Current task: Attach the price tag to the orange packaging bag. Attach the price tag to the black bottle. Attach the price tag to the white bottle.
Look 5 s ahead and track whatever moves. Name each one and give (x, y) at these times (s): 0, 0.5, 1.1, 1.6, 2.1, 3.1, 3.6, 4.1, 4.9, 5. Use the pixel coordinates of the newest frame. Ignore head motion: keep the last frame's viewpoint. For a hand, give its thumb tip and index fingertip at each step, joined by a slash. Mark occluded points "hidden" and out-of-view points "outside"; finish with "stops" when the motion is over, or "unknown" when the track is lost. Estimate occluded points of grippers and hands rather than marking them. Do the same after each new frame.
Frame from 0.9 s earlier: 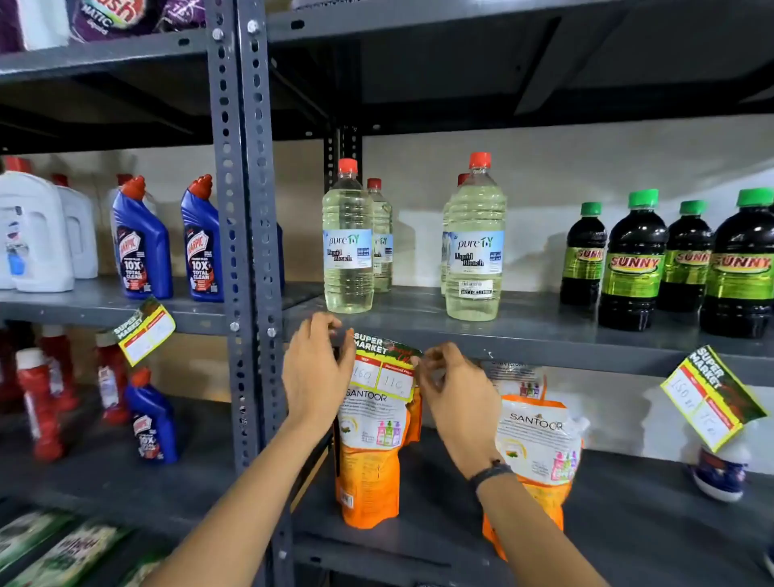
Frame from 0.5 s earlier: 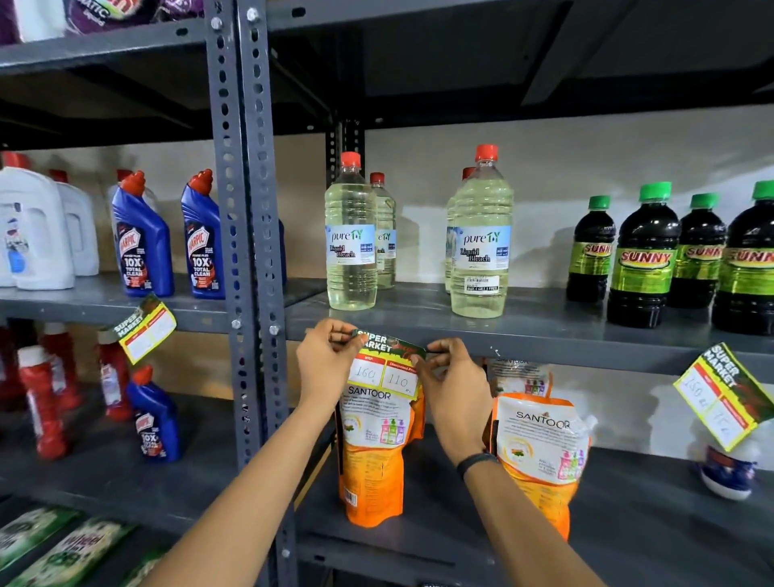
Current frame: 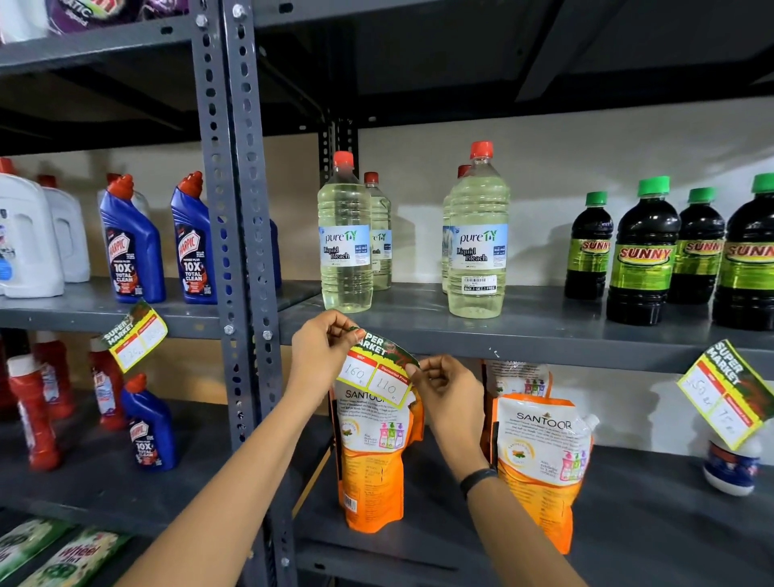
yellow price tag marked 160/110: (377, 369) (388, 374) (401, 358) (380, 360) (380, 360) (380, 360) (380, 360) (380, 360) hidden hidden
yellow price tag marked 150/75: (728, 393) (728, 393) (728, 393) (728, 393) (745, 398) outside outside outside outside outside
left hand: (361, 330)/(357, 332) (367, 349)/(358, 348) (393, 329)/(375, 313) (497, 332)/(495, 323) (744, 351)/(723, 342) (730, 376)/(717, 379) (735, 347)/(716, 348) outside/(772, 340) outside outside
right hand: (408, 364)/(418, 374) (418, 359)/(426, 368) (429, 339)/(441, 337) (634, 364)/(645, 364) (770, 397)/outside outside outside outside outside outside

